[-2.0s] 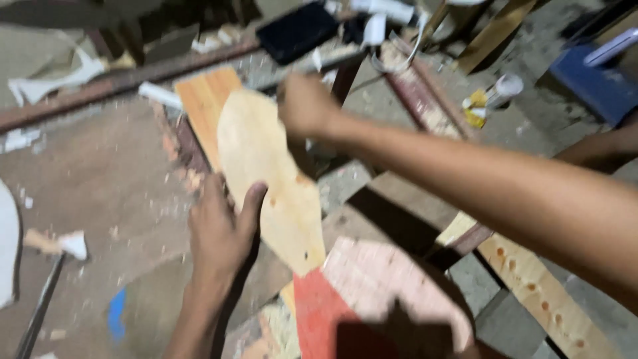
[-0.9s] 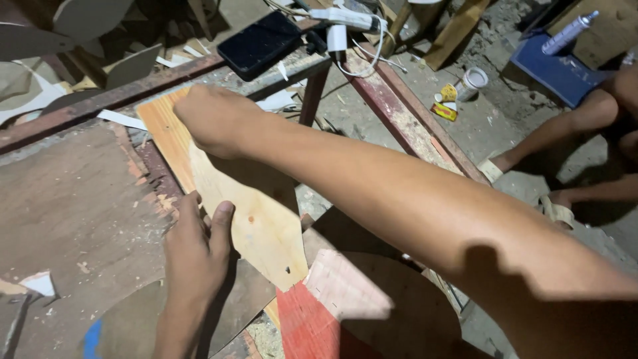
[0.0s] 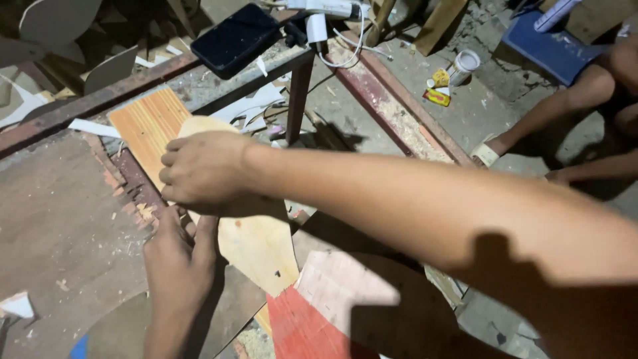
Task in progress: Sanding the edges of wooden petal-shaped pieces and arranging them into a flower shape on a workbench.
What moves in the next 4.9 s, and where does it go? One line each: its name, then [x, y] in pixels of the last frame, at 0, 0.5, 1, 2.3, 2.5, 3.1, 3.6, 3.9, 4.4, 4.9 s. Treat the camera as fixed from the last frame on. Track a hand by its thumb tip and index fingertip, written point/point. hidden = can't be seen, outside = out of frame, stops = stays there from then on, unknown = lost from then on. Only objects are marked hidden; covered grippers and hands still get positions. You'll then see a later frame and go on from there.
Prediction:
wooden five-petal flower: [291, 286] [295, 285] [294, 284] [285, 299] [285, 302] [283, 297] [284, 294] [283, 294] [282, 289] [301, 278]
dark piece of sandpaper: hidden hidden [222, 115] hidden hidden hidden [421, 165] [338, 176] [418, 180] [409, 163]
left hand: [210, 212]/[197, 235] [210, 211]/[201, 210] [210, 210]/[197, 208] [189, 225]/[142, 226] [197, 224]/[152, 228] [191, 219]/[150, 218] [194, 217]/[153, 218] [195, 215]/[151, 217] [197, 214]/[158, 214] [305, 222]/[273, 188]
right hand: [184, 200]/[188, 195] [187, 130]/[174, 133] [250, 115]/[239, 131] [350, 193]/[331, 186] [323, 245]/[302, 231] [328, 226]/[296, 220] [431, 170]/[409, 152] [368, 179]/[346, 165] [431, 181]/[413, 166] [411, 168]/[404, 152]

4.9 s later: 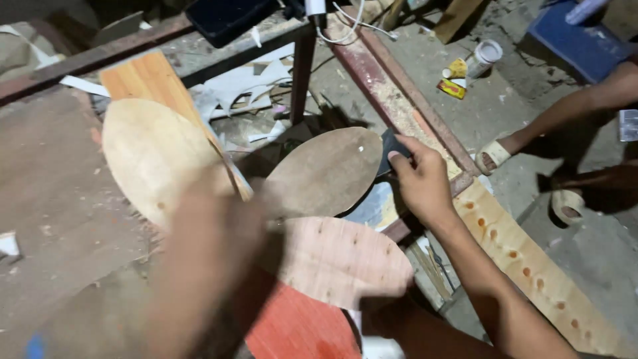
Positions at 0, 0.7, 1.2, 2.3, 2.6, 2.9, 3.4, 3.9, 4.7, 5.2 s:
wooden five-petal flower: [261, 251] [235, 261] [237, 261] [241, 259] [239, 260] [239, 261] [241, 260] [238, 261] [238, 258] [257, 249]
dark piece of sandpaper: [392, 150] [350, 137] [337, 134] [329, 170] [335, 164] [339, 161] [338, 162] [370, 154] [440, 197] [434, 218]
left hand: [269, 197]/[241, 161] [312, 135]/[277, 138] [294, 129]/[262, 134] [291, 123]/[260, 127] [289, 125]/[258, 127] [287, 126]/[260, 127] [283, 127]/[261, 128] [269, 123]/[259, 119] outside outside
right hand: [392, 154]/[388, 138] [346, 152]/[340, 138] [336, 145]/[327, 139] [320, 169]/[322, 156] [341, 151]/[342, 142] [345, 136]/[336, 125] [345, 164]/[350, 140] [382, 153]/[384, 132] [443, 182]/[429, 173] [430, 196]/[425, 187]

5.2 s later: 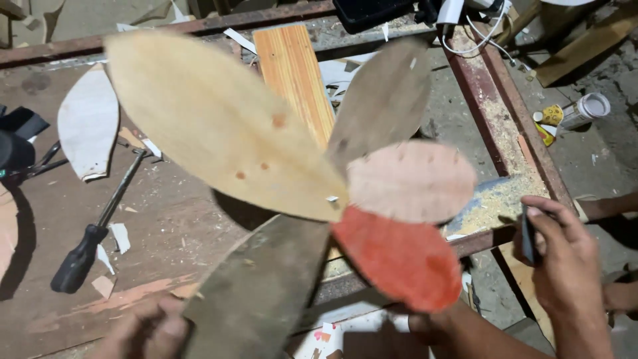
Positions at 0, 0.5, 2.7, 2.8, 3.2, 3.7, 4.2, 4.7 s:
wooden five-petal flower: [341, 211] hidden hidden [418, 179] [422, 178] [414, 175] [418, 172] [422, 170]
dark piece of sandpaper: [527, 235] [474, 269] [462, 212] [451, 212] [410, 231] [421, 172] [409, 219] [443, 184]
right hand: [531, 213]/[527, 204] [417, 291]/[403, 184] [481, 224]/[476, 212] [462, 228]/[458, 207] [453, 256]/[415, 229] [449, 221]/[423, 195] [443, 219]/[419, 191] [465, 210]/[450, 181]

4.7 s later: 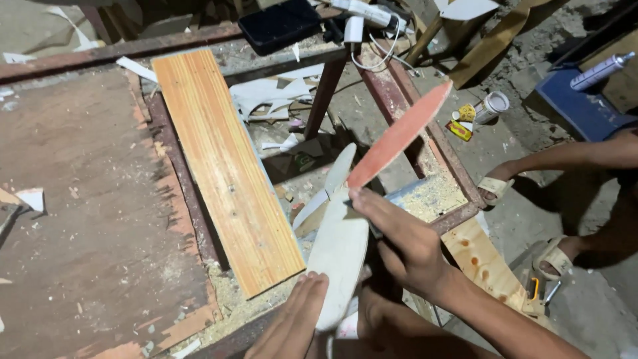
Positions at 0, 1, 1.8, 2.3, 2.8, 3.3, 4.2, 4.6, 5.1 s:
wooden five-petal flower: [346, 189] [331, 192] [328, 186] [315, 192] [310, 195] [302, 198] [306, 174] [332, 156] [358, 150]
dark piece of sandpaper: [355, 207] [341, 271] [343, 183] [344, 221] [362, 230] [452, 259] [455, 246] [495, 230] [600, 204]
left hand: outside/[327, 281] [329, 325]/[328, 274] [359, 343]/[319, 285] [365, 344]/[355, 283] [311, 338]/[336, 318] [310, 333]/[320, 313] [363, 295]/[375, 267] [433, 272]/[433, 260] [553, 225]/[553, 188]
right hand: [379, 229]/[359, 204] [367, 220]/[353, 217] [383, 214]/[350, 185] [348, 228]/[319, 215] [374, 228]/[344, 222] [460, 258]/[423, 242] [463, 242]/[434, 231] [501, 227]/[471, 225] [588, 194]/[581, 198]

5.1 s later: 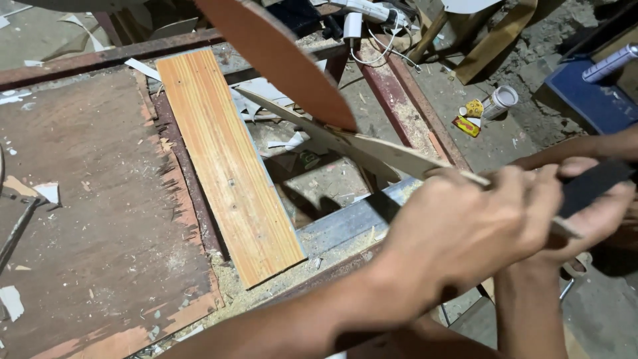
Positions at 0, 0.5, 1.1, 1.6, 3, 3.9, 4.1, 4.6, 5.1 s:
wooden five-petal flower: [349, 137] [337, 118] [282, 133] [283, 127] [281, 193] [268, 253] [266, 258] [261, 253] [262, 250]
dark piece of sandpaper: [592, 185] [540, 189] [446, 195] [333, 211] [362, 208] [342, 236] [371, 182] [345, 126] [328, 124]
left hand: [537, 203]/[538, 167] [564, 205]/[556, 178] [223, 328]/[244, 285] [220, 341]/[258, 281] [304, 339]/[321, 327] [255, 128]/[209, 117] [245, 139]/[210, 137] [266, 154]/[257, 130] [303, 178]/[290, 149]
right hand: [580, 176]/[573, 180] [606, 219]/[579, 204] [461, 193]/[450, 172] [357, 246]/[333, 188] [350, 175]/[356, 202] [330, 206]/[334, 238] [374, 164]/[365, 169] [355, 136]/[341, 120] [341, 133]/[333, 120]

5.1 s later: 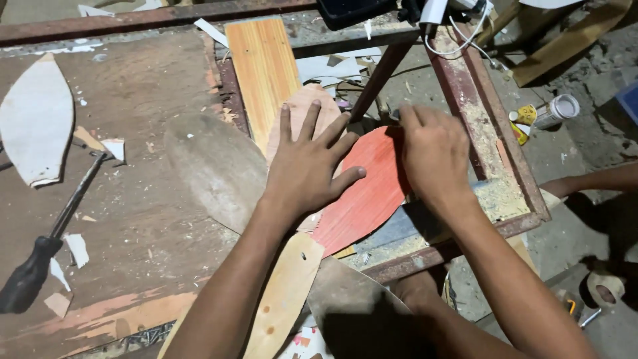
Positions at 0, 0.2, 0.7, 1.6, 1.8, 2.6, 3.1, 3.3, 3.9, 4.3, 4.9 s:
dark piece of sandpaper: [396, 116] [388, 123] [365, 132] [364, 124] [373, 126] [369, 127] [372, 124] [372, 124] [370, 127] [362, 132] [365, 126]
left hand: [367, 171]/[353, 137] [376, 191]/[352, 142] [384, 203]/[355, 145] [380, 201]/[356, 143] stops
right hand: [408, 128]/[401, 112] [394, 139]/[396, 133] [381, 140]/[374, 138] [382, 131]/[379, 140] [392, 128]/[383, 137] [382, 139]/[378, 128] [390, 137]/[378, 119] [391, 134]/[377, 119] [390, 142]/[381, 128] [378, 142]/[365, 136] [381, 139]/[370, 135]

